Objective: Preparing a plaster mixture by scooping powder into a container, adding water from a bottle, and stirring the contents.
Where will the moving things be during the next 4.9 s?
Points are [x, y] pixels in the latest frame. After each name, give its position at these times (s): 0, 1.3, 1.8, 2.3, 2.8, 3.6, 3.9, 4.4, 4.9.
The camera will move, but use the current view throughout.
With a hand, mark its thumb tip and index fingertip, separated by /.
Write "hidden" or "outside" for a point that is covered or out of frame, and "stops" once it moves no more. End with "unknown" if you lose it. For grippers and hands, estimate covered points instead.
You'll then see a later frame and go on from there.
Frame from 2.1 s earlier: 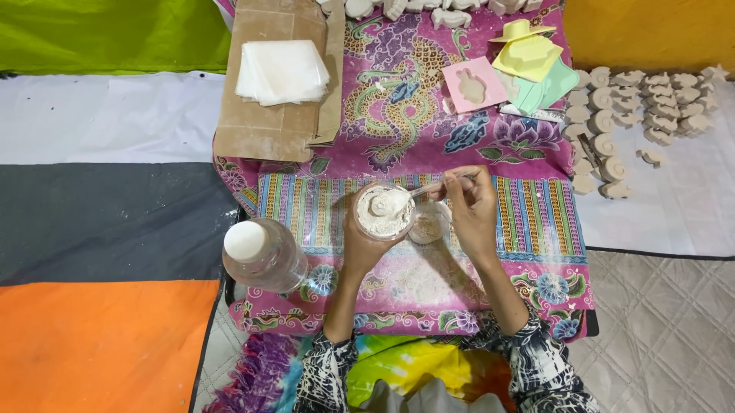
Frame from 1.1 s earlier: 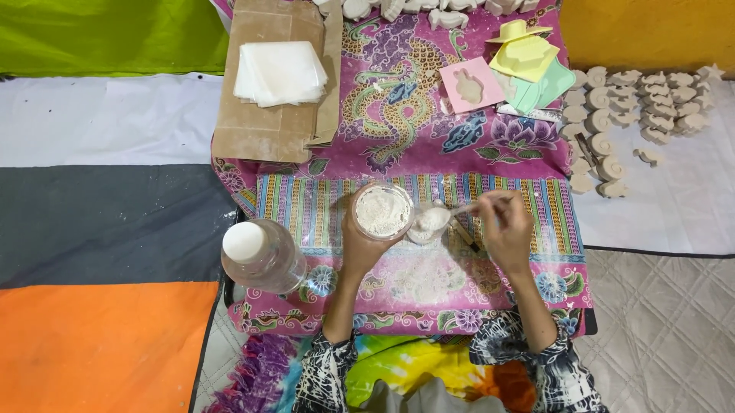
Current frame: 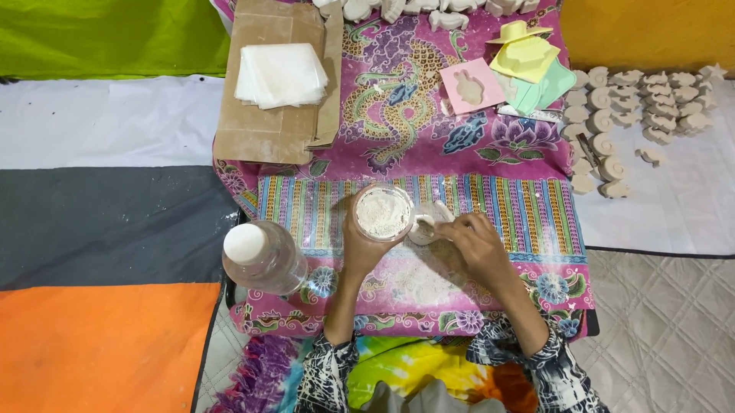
clear tub of white plaster powder: [382, 213] [381, 214] [383, 212] [345, 206] [290, 191] [287, 197] stops
clear plastic spoon: [434, 224] [389, 206] hidden hidden hidden hidden hidden hidden hidden
clear plastic water bottle: [265, 258] [265, 258] [265, 258] [265, 258] [265, 258] [265, 258] [265, 260] [312, 257] [433, 266]
white bottle cap: [243, 243] [243, 243] [243, 243] [243, 243] [243, 243] [243, 243] [247, 244] [323, 234] [453, 244]
left hand: [409, 230]/[372, 186] [410, 231]/[373, 189] [407, 231]/[370, 189] [380, 252]/[344, 228] [361, 277]/[349, 268] [310, 317]/[297, 323] [287, 303]/[245, 301] [337, 289]/[276, 273] [422, 301]/[401, 256]
right hand: [446, 232]/[437, 229] [396, 199]/[397, 200] [368, 258]/[394, 165] [334, 238]/[353, 161] [278, 222]/[296, 151] [287, 303]/[291, 217] [255, 303]/[274, 227] [291, 284]/[323, 219] [412, 301]/[453, 239]

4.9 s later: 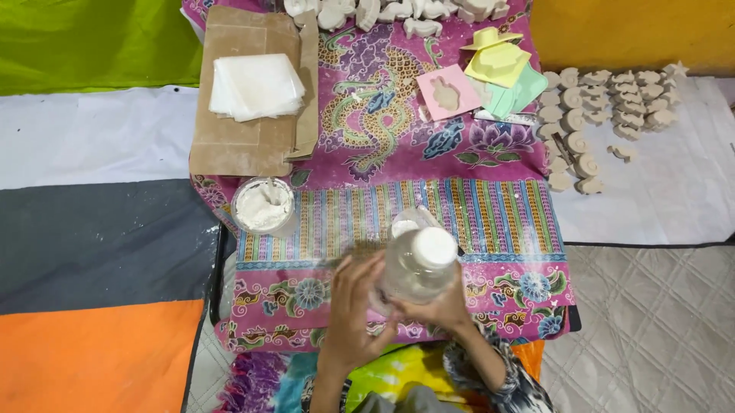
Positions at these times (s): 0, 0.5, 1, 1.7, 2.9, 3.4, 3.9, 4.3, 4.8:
clear plastic water bottle: [416, 270] [491, 265] [484, 254] [493, 256] [497, 257] [498, 254] [504, 253] [506, 258] [485, 253]
white bottle cap: [434, 248] [505, 245] [511, 229] [526, 236] [530, 239] [529, 239] [536, 238] [547, 248] [507, 234]
left hand: [404, 307]/[381, 263] [499, 279]/[522, 228] [499, 246]/[523, 220] [513, 259]/[527, 194] [539, 276]/[489, 220] [542, 270]/[495, 217] [525, 285]/[499, 216] [519, 295]/[501, 218] [510, 286]/[476, 212]
right hand: [396, 307]/[434, 242] [464, 291]/[489, 232] [458, 283]/[486, 222] [466, 284]/[492, 223] [473, 213]/[537, 226] [508, 214]/[522, 233] [504, 233]/[514, 220] [518, 266]/[525, 232] [483, 326]/[504, 227]

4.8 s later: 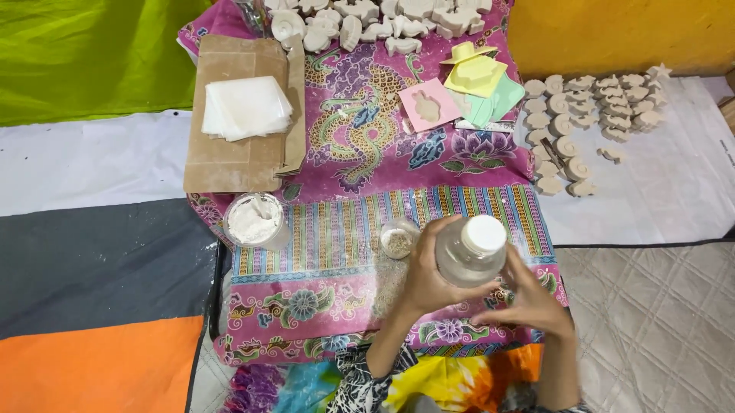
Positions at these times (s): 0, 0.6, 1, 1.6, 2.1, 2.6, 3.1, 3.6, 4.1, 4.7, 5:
clear plastic water bottle: [469, 255] [471, 255] [469, 256] [471, 251] [500, 244] [496, 253] [484, 257] [473, 256] [473, 255] [471, 239] [470, 240]
white bottle cap: [485, 234] [486, 229] [489, 226] [489, 213] [364, 209] [362, 242] [353, 252] [350, 253] [350, 253] [357, 226] [408, 209]
small clear mixing cup: [399, 240] [399, 240] [399, 240] [399, 240] [399, 240] [398, 233] [390, 244] [387, 249] stops
left hand: [493, 285]/[458, 215] [476, 247]/[497, 231] [502, 268]/[521, 212] [496, 245]/[502, 192] [363, 193]/[377, 193] [387, 252]/[386, 240] [376, 257]/[376, 257] [381, 266]/[378, 245] [384, 266]/[378, 235] [366, 227]/[367, 202] [430, 228]/[418, 178]
right hand: [474, 328]/[491, 229] [434, 296]/[465, 235] [447, 290]/[473, 241] [436, 276]/[461, 238] [482, 275]/[500, 205] [490, 284]/[486, 218] [490, 289]/[471, 227] [479, 288]/[454, 231] [479, 285]/[454, 229] [467, 271]/[467, 200] [453, 275]/[470, 201]

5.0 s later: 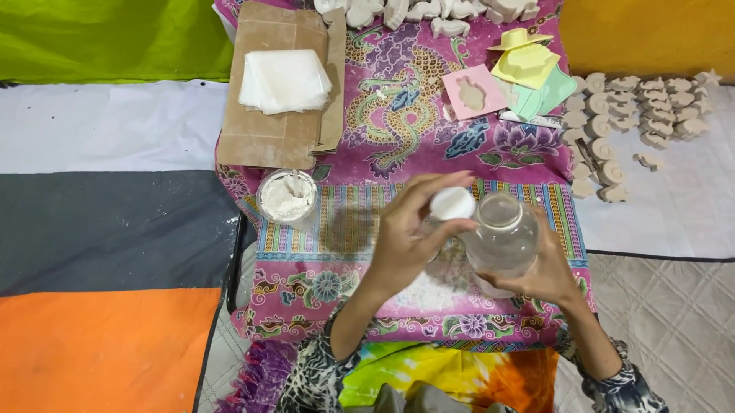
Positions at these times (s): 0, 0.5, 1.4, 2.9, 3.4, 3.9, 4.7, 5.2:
clear plastic water bottle: [502, 242] [505, 248] [465, 286] [300, 270] [261, 262] [266, 251] stops
white bottle cap: [452, 204] [511, 210] [480, 258] [267, 267] [220, 252] [240, 228] stops
black-tipped stirring tool: [447, 223] [447, 223] [447, 223] [447, 223] [452, 234] [461, 227] [452, 226] [433, 231]
left hand: [475, 226]/[466, 173] [536, 233]/[537, 200] [501, 289]/[483, 232] [306, 256]/[281, 236] [251, 236]/[226, 229] [273, 220]/[239, 218] [426, 278]/[395, 216] [418, 261]/[414, 223]
right hand: [481, 275]/[506, 201] [481, 281]/[519, 213] [445, 323]/[481, 244] [318, 318]/[328, 221] [458, 252]/[477, 240] [479, 236]/[480, 228] [456, 225]/[458, 216] [434, 235]/[433, 222]

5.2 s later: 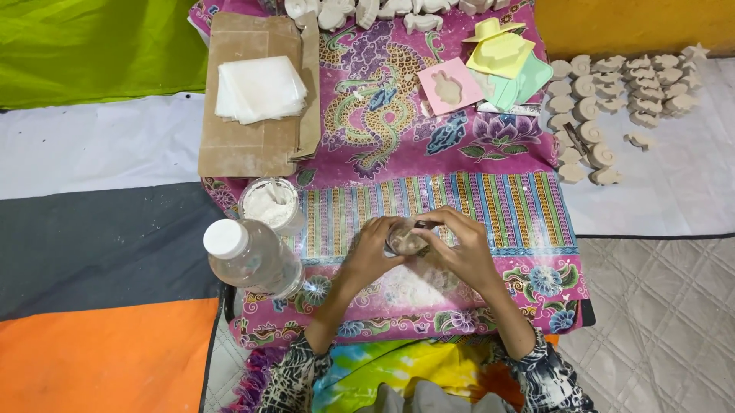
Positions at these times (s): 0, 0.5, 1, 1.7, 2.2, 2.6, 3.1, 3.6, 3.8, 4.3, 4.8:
right hand: [421, 232]/[418, 219] [429, 229]/[421, 219] [421, 236]/[411, 230] [421, 234]/[412, 227] [421, 224]/[412, 222] [437, 223]/[426, 220] [427, 239]/[418, 235] [419, 223]/[409, 220] [421, 237]/[413, 233] [428, 217]/[417, 213] [438, 221]/[427, 216]

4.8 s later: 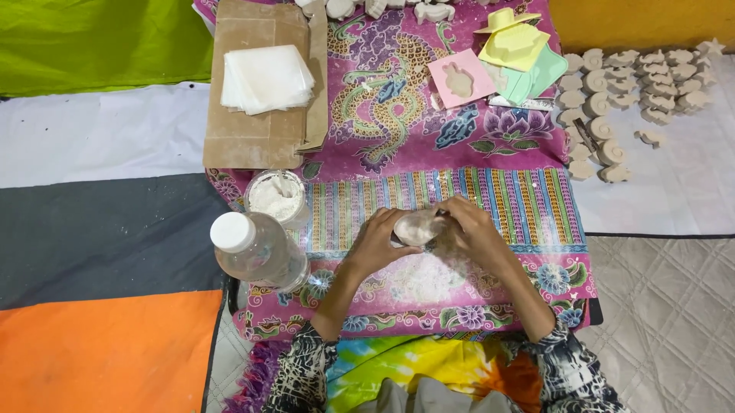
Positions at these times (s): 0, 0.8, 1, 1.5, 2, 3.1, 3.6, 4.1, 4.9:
black-tipped stirring tool: [434, 217] [423, 217] [422, 225] [418, 221] [416, 220] [422, 224] [422, 227] [421, 225] [425, 213]
right hand: [444, 217]/[433, 212] [432, 213]/[423, 208] [425, 229]/[415, 222] [423, 225]/[411, 218] [420, 222]/[410, 217] [425, 226]/[417, 221] [428, 229]/[417, 224] [424, 228]/[413, 222] [437, 212]/[424, 204]

